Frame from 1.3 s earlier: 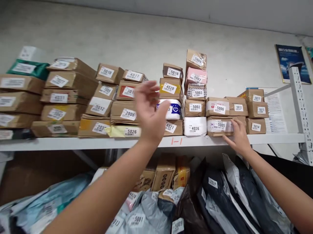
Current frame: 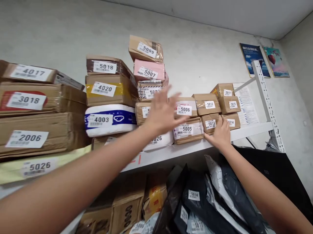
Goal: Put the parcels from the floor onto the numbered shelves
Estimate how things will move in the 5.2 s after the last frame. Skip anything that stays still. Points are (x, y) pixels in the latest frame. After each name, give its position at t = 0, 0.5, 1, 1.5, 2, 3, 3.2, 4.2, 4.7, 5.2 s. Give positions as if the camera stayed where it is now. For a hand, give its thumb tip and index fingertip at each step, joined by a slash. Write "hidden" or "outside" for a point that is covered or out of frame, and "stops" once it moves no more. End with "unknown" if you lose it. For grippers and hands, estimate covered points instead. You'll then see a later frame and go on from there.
plain brown box 5012: (207, 104) (207, 104) (207, 104) (207, 103) (210, 88) (186, 79) (184, 84) (181, 83) stops
left hand: (184, 116)/(177, 92) (192, 141)/(195, 120) (191, 140)/(192, 121) (202, 128)/(203, 107) (202, 103)/(201, 75) (174, 96)/(184, 66) (176, 100)/(183, 73) (174, 101)/(178, 72) (173, 94)/(165, 72) (166, 99)/(147, 76)
right hand: (203, 131)/(219, 116) (200, 128)/(214, 114) (199, 124)/(215, 109) (201, 122)/(216, 106) (204, 123)/(221, 104) (208, 125)/(218, 111) (202, 122)/(215, 107) (174, 134)/(192, 110) (186, 97)/(198, 84) (180, 104)/(191, 86)

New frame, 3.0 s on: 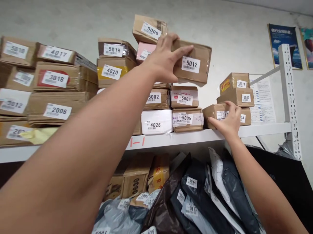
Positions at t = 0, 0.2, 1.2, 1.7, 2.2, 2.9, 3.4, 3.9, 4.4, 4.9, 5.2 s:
plain brown box 5012: (191, 64) (189, 71) (186, 70) (183, 71) stops
left hand: (176, 83)/(191, 49) (179, 88)/(189, 58) (177, 88)/(185, 56) (176, 81)/(170, 56) (169, 86)/(152, 60) (167, 84)/(149, 66) (168, 80)/(144, 60) (164, 90)/(149, 66) (162, 82)/(143, 64) (217, 129)/(221, 104) (216, 128)/(221, 106)
right hand: (211, 117)/(224, 103) (204, 114)/(221, 98) (175, 123)/(195, 101) (190, 85)/(206, 72) (184, 93)/(199, 74) (193, 87)/(209, 70) (234, 114)/(252, 102) (233, 114)/(254, 100) (232, 117)/(256, 101) (232, 113)/(255, 99) (230, 110)/(252, 98)

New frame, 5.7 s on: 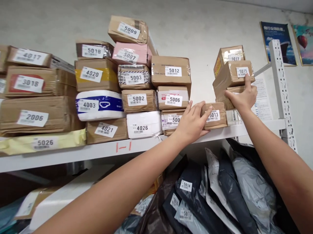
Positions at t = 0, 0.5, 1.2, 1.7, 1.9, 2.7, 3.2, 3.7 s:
stacked brown boxes 5014 and 5015: (237, 83) (225, 73) (210, 82) (204, 81) (206, 84) stops
small brown and yellow box 5017: (230, 56) (218, 41) (206, 48) (200, 49) (202, 50) (185, 51) (150, 47) (154, 47)
left hand: (206, 130)/(211, 109) (210, 131)/(210, 109) (205, 79)/(205, 54) (198, 78)/(197, 56) (196, 69)/(191, 49) (142, 89)/(136, 70) (140, 95)/(135, 77) (187, 117)/(189, 95)
right hand: (225, 93)/(246, 76) (214, 80)/(234, 63) (201, 86)/(221, 71) (202, 77)/(216, 68) (197, 56)/(216, 43) (182, 57)/(205, 35) (143, 35)/(174, 33) unknown

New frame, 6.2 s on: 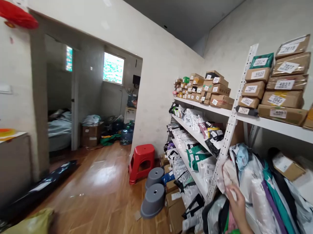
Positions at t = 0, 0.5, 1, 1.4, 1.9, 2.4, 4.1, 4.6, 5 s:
pair of small boxes 5008 and 5009: (207, 98) (207, 98) (207, 98) (207, 98) (199, 94) (202, 94) hidden hidden hidden
stack of three boxes with black tape and green logos: (216, 88) (216, 88) (216, 88) (216, 88) (214, 87) (213, 86) (197, 88) (193, 87) (193, 87)
right hand: (227, 188)/(226, 188) (209, 105)/(226, 98) (212, 106)/(226, 99) (199, 105)/(200, 97) (200, 104)/(202, 93) (201, 104)/(202, 94) (194, 103)/(196, 93) (206, 92)/(217, 83) (214, 87)/(222, 75)

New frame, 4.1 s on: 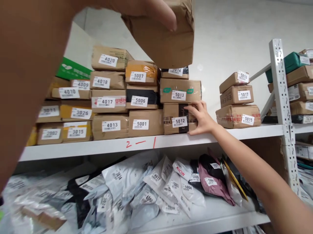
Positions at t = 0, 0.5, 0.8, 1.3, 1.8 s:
pair of small boxes 5008 and 5009: hidden hidden hidden (228, 65) (231, 83)
pair of brown boxes 5017 and 5018: (237, 88) (237, 88) (232, 88) (274, 60) (274, 34)
right hand: (187, 135)/(183, 108) (231, 101)/(264, 83) (227, 92)/(242, 72) (271, 63)/(296, 41) (276, 41)/(307, 4)

